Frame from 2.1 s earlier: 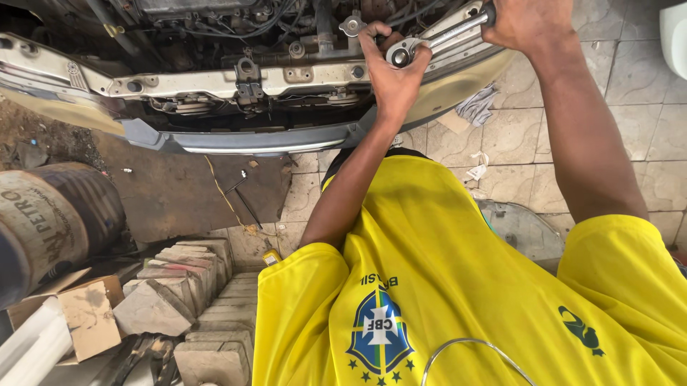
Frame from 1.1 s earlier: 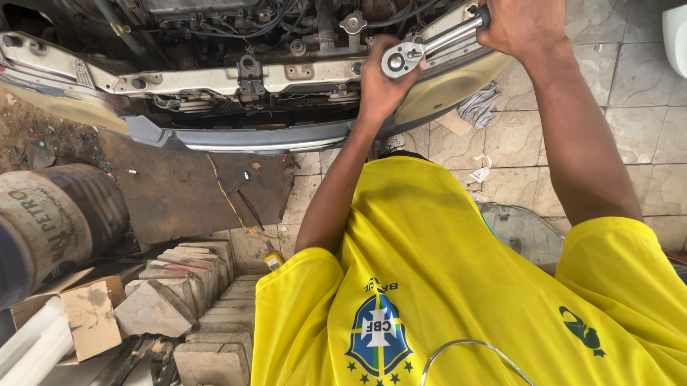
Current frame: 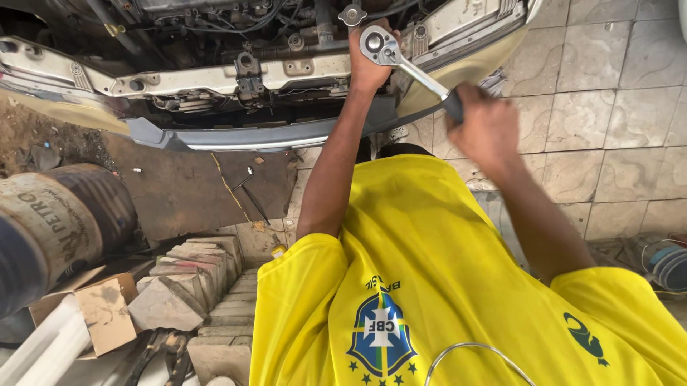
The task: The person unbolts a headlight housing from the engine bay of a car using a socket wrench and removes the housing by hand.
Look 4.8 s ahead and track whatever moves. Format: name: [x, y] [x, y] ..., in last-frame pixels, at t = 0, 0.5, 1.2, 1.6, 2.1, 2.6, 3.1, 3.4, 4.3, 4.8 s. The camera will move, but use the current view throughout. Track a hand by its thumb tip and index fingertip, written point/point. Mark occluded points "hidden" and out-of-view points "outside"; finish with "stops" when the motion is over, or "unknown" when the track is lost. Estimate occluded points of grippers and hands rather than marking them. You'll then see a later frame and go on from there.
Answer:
chrome ratchet socket wrench with black grip: [423, 78] [432, 17] [437, 90] [461, 152] [460, 157] [485, 96] [460, 74] [459, 75] [455, 64] [467, 45]
left hand: [399, 35]/[391, 40] [399, 46]/[391, 36] [419, 55]/[410, 51] [458, 105]/[454, 84] [459, 107]/[450, 93] [440, 63]/[435, 48] [410, 58]/[408, 45] [412, 56]/[406, 41] [431, 29]/[431, 22] [410, 48]/[412, 40]

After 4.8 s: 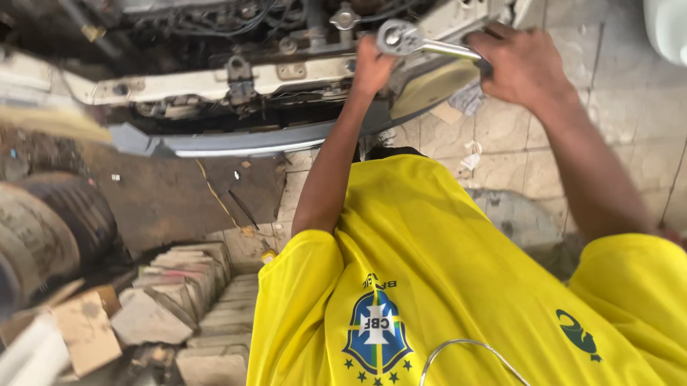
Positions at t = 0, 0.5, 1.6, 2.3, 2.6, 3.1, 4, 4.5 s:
chrome ratchet socket wrench with black grip: [447, 48] [406, 76] [447, 35] [441, 118] [446, 137] [419, 175] [273, 219] [243, 214]
left hand: [391, 53]/[393, 44] [390, 34]/[392, 33] [395, 58]/[396, 50] [406, 72]/[404, 80] [412, 95]/[399, 104] [378, 148]/[369, 159] [248, 220]/[249, 214] [231, 212]/[234, 211]
right hand: [487, 74]/[473, 48] [403, 136]/[417, 90] [493, 37]/[482, 37] [424, 119]/[434, 103] [441, 135]/[435, 141] [412, 188]/[409, 184] [289, 232]/[292, 218] [251, 229]/[250, 214]

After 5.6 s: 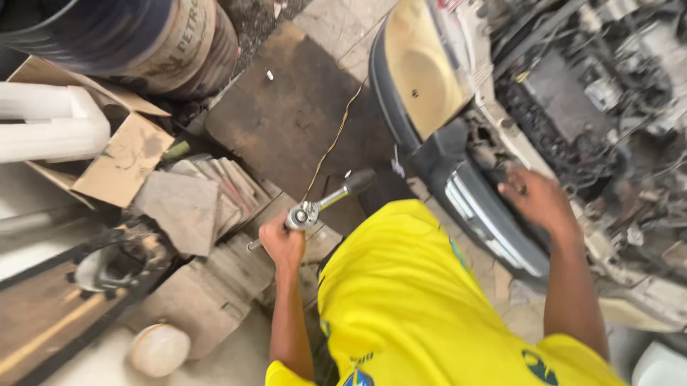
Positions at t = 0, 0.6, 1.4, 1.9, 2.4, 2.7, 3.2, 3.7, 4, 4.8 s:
chrome ratchet socket wrench with black grip: [331, 198] outside outside outside outside [494, 144] [572, 181] [553, 216] [554, 194] [536, 201]
left hand: [296, 218]/[293, 219] [277, 79]/[272, 79] outside outside [395, 14]/[422, 12] [431, 14]/[437, 18] [471, 33]/[473, 36] [459, 54]/[460, 54] [453, 71]/[454, 70] [456, 94]/[456, 93]
right hand: [499, 188]/[510, 169] [432, 75]/[476, 53] [408, 66]/[441, 64] [322, 16]/[337, 14] [357, 92]/[359, 102] [407, 187]/[400, 199] [473, 203]/[466, 214] [469, 221]/[462, 228] [468, 197]/[461, 206] [455, 188]/[450, 195]

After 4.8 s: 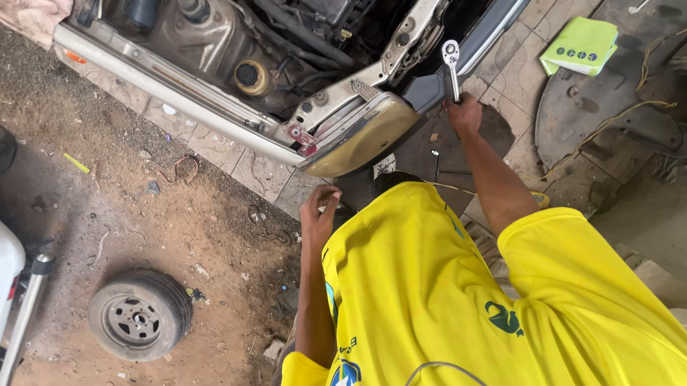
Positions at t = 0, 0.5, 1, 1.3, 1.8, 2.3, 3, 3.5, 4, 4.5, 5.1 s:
chrome ratchet socket wrench with black grip: [454, 84] [412, 128] stops
headlight housing with yellowed lens: [357, 131] [347, 159] [359, 148] [359, 150] [361, 150] [364, 154] [366, 157] [364, 170] [351, 185] [347, 201] [330, 216]
left hand: [336, 194]/[335, 190] [342, 203]/[328, 192] [346, 170]/[316, 157] [325, 157]/[302, 156] [328, 149]/[310, 157] [326, 148]/[307, 154] [329, 149]/[306, 153] [330, 176]/[311, 182] [319, 201]/[296, 204] [313, 212]/[291, 207] [307, 229]/[290, 224]
right hand: [445, 101]/[455, 101] [383, 125]/[387, 117] [369, 119]/[388, 110] [369, 128]/[390, 117] [375, 124]/[391, 111] [381, 129]/[392, 118] [381, 128]/[394, 119] [383, 152]/[394, 142] [373, 182]/[384, 174] [369, 203]/[381, 197] [366, 219]/[385, 215]

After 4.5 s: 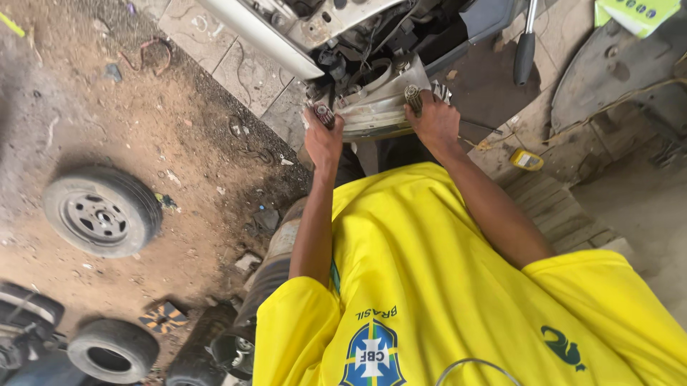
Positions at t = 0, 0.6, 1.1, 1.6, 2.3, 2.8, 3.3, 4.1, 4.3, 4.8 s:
headlight housing with yellowed lens: [379, 105] [357, 122] [343, 116] [347, 130] [350, 129] [348, 118] [351, 119] [342, 111] [343, 109] [350, 110]
left hand: [337, 117]/[311, 109] [330, 137]/[310, 130] [320, 138]/[300, 129] [361, 103]/[368, 90] [301, 130]/[294, 121] [326, 140]/[306, 139] [325, 141]/[302, 133] [335, 130]/[323, 126] stops
right hand: [407, 108]/[422, 101] [398, 129]/[421, 125] [386, 135]/[403, 134] [380, 137]/[397, 132] [384, 135]/[400, 132] [383, 132]/[401, 130] [369, 107]/[375, 95] [342, 94]/[342, 79] [336, 87]/[336, 70] [333, 89]/[331, 78]

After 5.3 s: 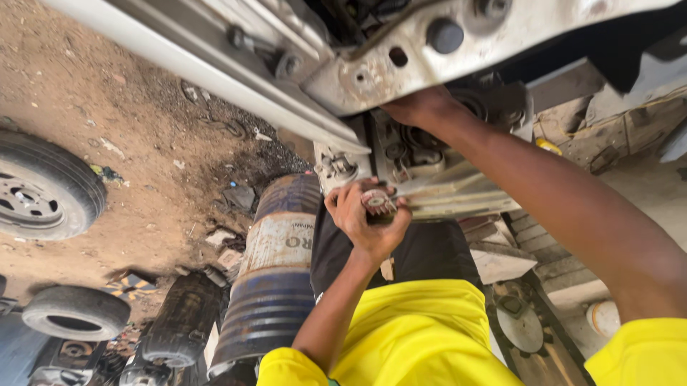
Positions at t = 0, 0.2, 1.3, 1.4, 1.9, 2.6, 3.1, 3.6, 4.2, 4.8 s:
headlight housing with yellowed lens: [429, 161] [436, 164] [439, 168] [440, 169] [438, 175] stops
left hand: [400, 200]/[387, 195] [404, 203]/[391, 198] [409, 203]/[397, 199] [410, 203]/[397, 199] [410, 207]/[397, 203] [409, 209]/[396, 205] [409, 208]/[396, 205] [410, 209]/[395, 208] [416, 211]/[401, 214] [416, 212]/[401, 213]
right hand: [373, 100]/[373, 78] [360, 101]/[362, 73] [385, 111]/[398, 84] [385, 113]/[392, 93] [471, 91]/[489, 89] [453, 128]/[461, 111] [453, 133]/[462, 110] [447, 118]/[462, 109] [460, 125]/[477, 109] [456, 113]/[472, 112]

